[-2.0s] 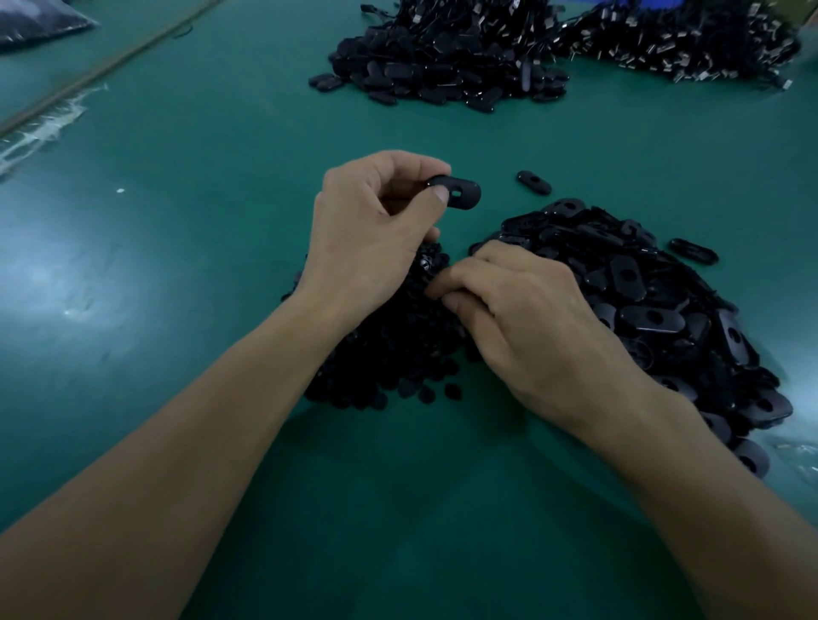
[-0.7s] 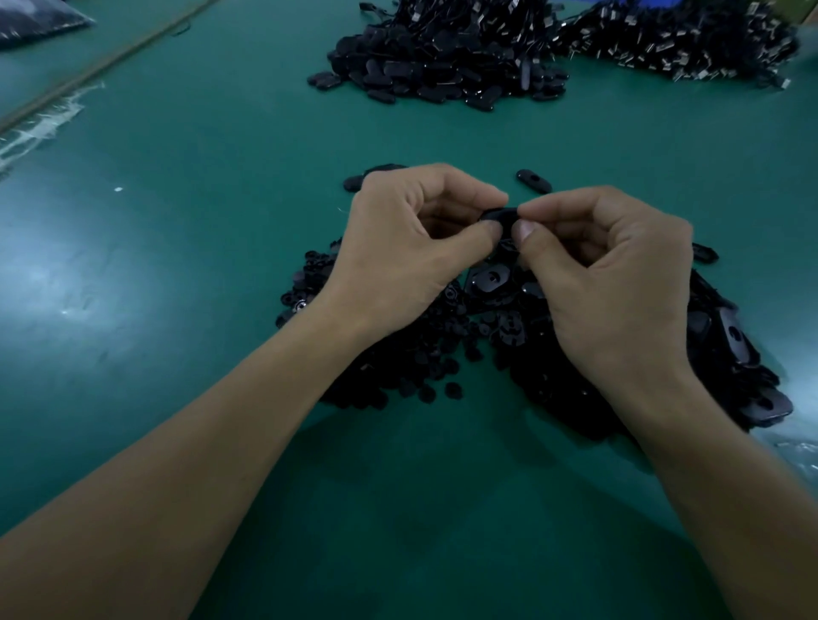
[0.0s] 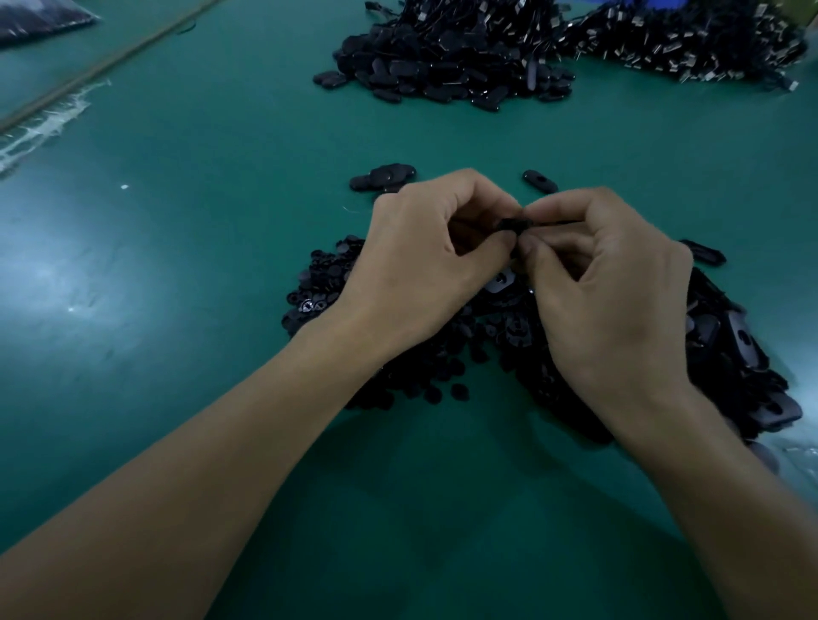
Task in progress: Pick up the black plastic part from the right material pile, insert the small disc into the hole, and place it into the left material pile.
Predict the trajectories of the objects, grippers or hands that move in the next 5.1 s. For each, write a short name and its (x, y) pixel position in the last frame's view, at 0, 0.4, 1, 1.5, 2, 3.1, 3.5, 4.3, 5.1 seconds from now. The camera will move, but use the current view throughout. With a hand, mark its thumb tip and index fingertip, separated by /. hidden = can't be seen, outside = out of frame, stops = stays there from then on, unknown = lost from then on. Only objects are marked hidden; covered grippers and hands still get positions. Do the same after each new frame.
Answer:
black oval plastic part: (513, 226) (508, 224) (512, 223) (515, 228) (483, 196) hidden hidden hidden hidden
black oval plastic part: (500, 280) (500, 280) (500, 280) (500, 280) (500, 280) (516, 279) (516, 263) (516, 218) (463, 192)
left hand: (501, 239)/(514, 219) (501, 238)/(507, 208) (502, 240)/(510, 210) (506, 241)/(511, 218) (472, 203)/(475, 183) (431, 176)/(442, 170) (464, 218)/(465, 225) (489, 218)/(495, 216) (443, 192)/(452, 186)
right hand: (522, 234)/(521, 208) (522, 233)/(516, 200) (517, 226)/(525, 221) (519, 233)/(529, 237) (552, 214)/(537, 192) (488, 273)/(511, 266) (550, 219)/(548, 253) (528, 216)/(533, 194) (482, 277)/(487, 272)

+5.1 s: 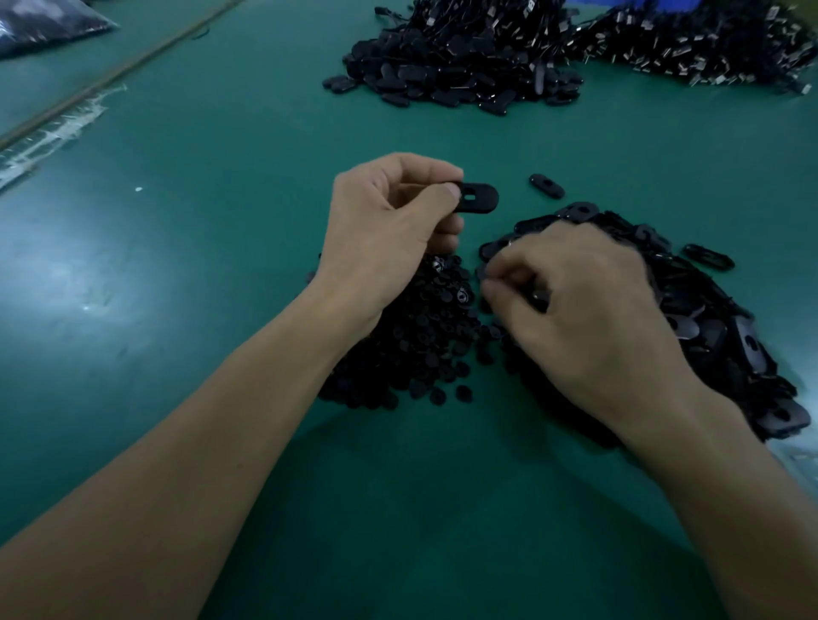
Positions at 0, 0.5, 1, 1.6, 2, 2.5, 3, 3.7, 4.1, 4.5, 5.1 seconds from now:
black oval plastic part: (469, 197) (474, 204) (487, 225) (511, 232) (515, 229) (526, 233) (518, 251) (522, 242) (517, 247) (520, 248) (523, 236)
small black disc: hidden (464, 323) (507, 252) hidden hidden hidden hidden hidden hidden hidden hidden
left hand: (449, 196)/(458, 191) (452, 203)/(460, 193) (469, 219)/(478, 210) (487, 234)/(501, 212) (496, 236)/(507, 213) (511, 247)/(522, 218) (505, 257)/(524, 237) (509, 243)/(526, 222) (504, 258)/(525, 236) (506, 261)/(527, 236) (509, 255)/(531, 226)
right hand: (487, 280)/(492, 276) (461, 312)/(456, 311) (512, 249)/(506, 257) (537, 229)/(520, 194) (541, 222)/(538, 218) (526, 236)/(562, 220) (525, 253)/(579, 269) (533, 248)/(596, 268) (539, 252)/(582, 272) (530, 251)/(582, 266) (533, 231)/(537, 228)

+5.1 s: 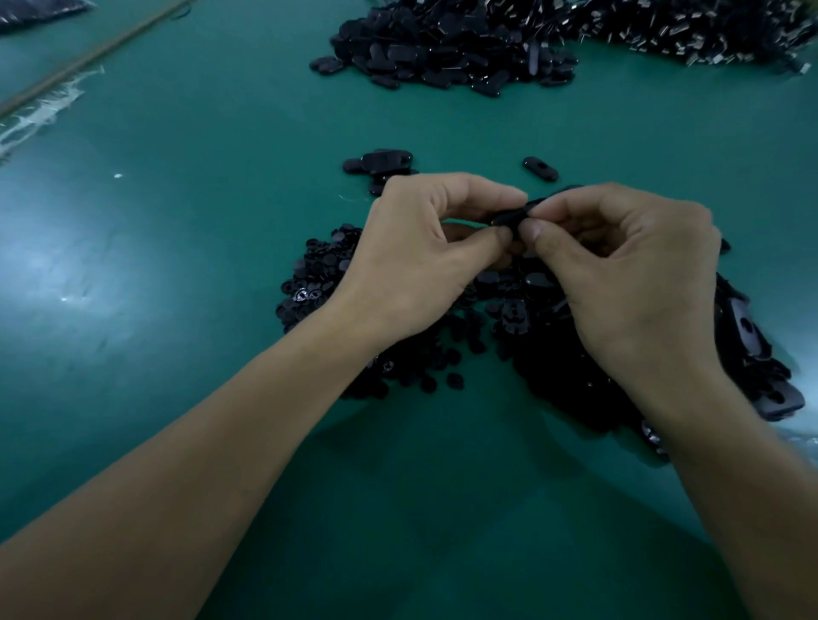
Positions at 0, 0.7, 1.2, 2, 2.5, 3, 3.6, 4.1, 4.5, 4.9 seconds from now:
black oval plastic part: (514, 217) (517, 209) (517, 206) (506, 217) (514, 209) (516, 212) (516, 218) (491, 212) (379, 168) (370, 158)
left hand: (501, 239)/(522, 207) (502, 228)/(522, 196) (503, 223)/(518, 192) (499, 237)/(518, 199) (508, 223)/(513, 187) (507, 231)/(502, 204) (511, 241)/(510, 215) (480, 219)/(477, 200) (369, 162)/(368, 145) (380, 151)/(368, 139)
right hand: (525, 212)/(529, 209) (531, 210)/(535, 210) (532, 204)/(534, 200) (525, 217)/(511, 203) (529, 207)/(525, 168) (526, 219)/(533, 206) (524, 226)/(537, 217) (516, 230)/(510, 194) (484, 326)/(490, 298) (489, 328)/(485, 294)

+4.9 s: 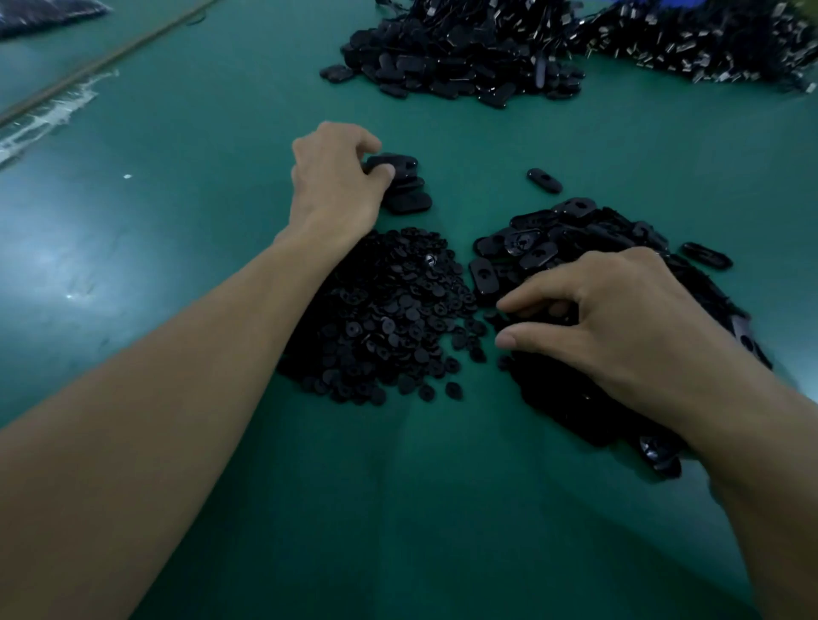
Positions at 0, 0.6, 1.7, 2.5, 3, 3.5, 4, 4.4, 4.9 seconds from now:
black oval plastic part: (377, 166) hidden hidden hidden hidden hidden hidden (376, 183) (376, 183)
black oval plastic part: (543, 313) (517, 249) (496, 198) (466, 202) (478, 217) (489, 228) (499, 236) (506, 241) (509, 253)
small black disc: hidden hidden hidden (479, 316) (500, 270) (512, 248) hidden hidden hidden
left hand: (386, 160)/(375, 147) (495, 234)/(503, 231) (491, 223)/(495, 223) (446, 194)/(460, 183) (460, 216)/(465, 200) (472, 226)/(475, 214) (476, 239)/(481, 223) (494, 249)/(504, 230) (500, 263)/(513, 246)
right hand: (490, 337)/(486, 304) (533, 240)/(522, 226) (519, 243)/(506, 233) (473, 320)/(476, 310) (509, 265)/(505, 277) (519, 248)/(504, 227) (529, 236)/(518, 195) (517, 240)/(518, 225) (509, 262)/(557, 252)

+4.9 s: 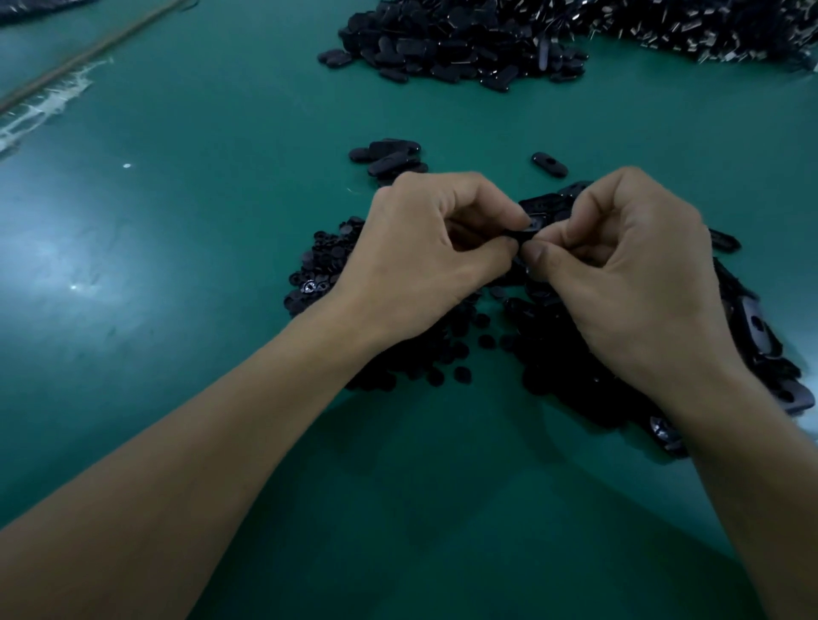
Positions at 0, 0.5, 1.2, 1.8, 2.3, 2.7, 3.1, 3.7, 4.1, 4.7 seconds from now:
black oval plastic part: (519, 235) (509, 236) (510, 219) (518, 225) (487, 196) (403, 159) (410, 166) stops
black oval plastic part: (488, 255) (488, 255) (488, 255) (488, 255) (488, 255) (488, 255) (490, 255) (511, 258) (512, 256) (524, 216)
left hand: (509, 246)/(523, 228) (503, 238)/(507, 222) (507, 232)/(498, 203) (514, 234)/(515, 206) (480, 194)/(475, 174) (392, 146)/(392, 132) (401, 143)/(412, 152) (492, 218)/(485, 217) (506, 226)/(482, 243) (463, 202)/(472, 225)
right hand: (519, 244)/(569, 233) (524, 246)/(533, 249) (519, 228)/(528, 215) (521, 229)/(539, 226) (525, 223)/(526, 190) (492, 263)/(483, 212) (487, 265)/(471, 259) (505, 255)/(515, 234) (502, 259)/(516, 231) (527, 215)/(517, 200)

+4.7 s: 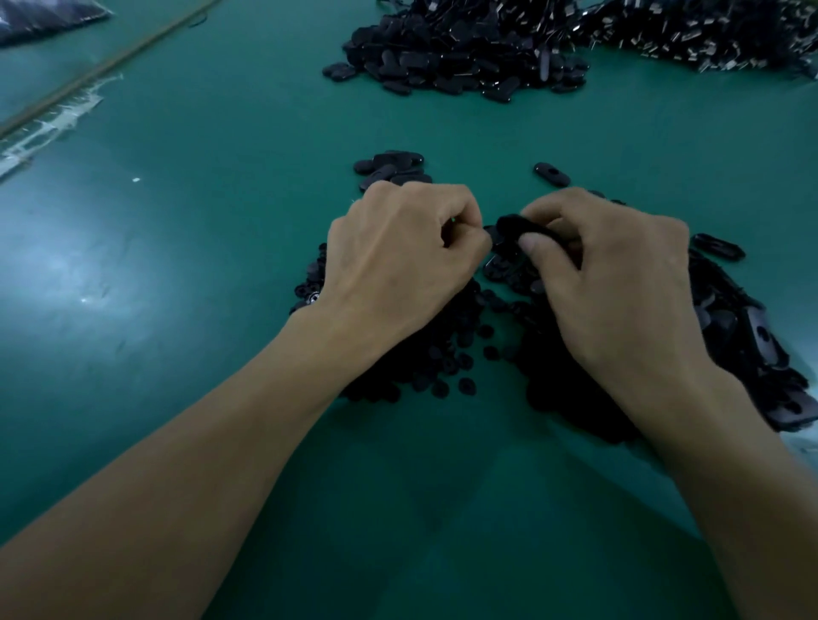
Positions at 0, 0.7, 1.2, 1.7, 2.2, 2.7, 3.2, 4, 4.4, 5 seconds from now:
black oval plastic part: (527, 231) (525, 224) (490, 207) (496, 214) (498, 232) (510, 217) (517, 222) (522, 221) (519, 227) (502, 227)
small black disc: hidden hidden (489, 298) (496, 269) (519, 242) hidden hidden hidden hidden hidden
left hand: (466, 216)/(476, 238) (506, 203)/(511, 218) (474, 189)/(480, 209) (479, 195)/(491, 197) (488, 207)/(492, 194) (484, 204)/(499, 194) (509, 217)/(521, 204) (506, 218)/(521, 197) (508, 232)/(521, 208) (498, 229)/(507, 211)
right hand: (530, 228)/(520, 213) (530, 221)/(540, 197) (481, 298)/(496, 285) (512, 256)/(509, 267) (537, 239)/(516, 224) (548, 212)/(541, 191) (528, 222)/(536, 211) (538, 225)/(574, 235) (537, 234)/(581, 250) (527, 229)/(557, 235)

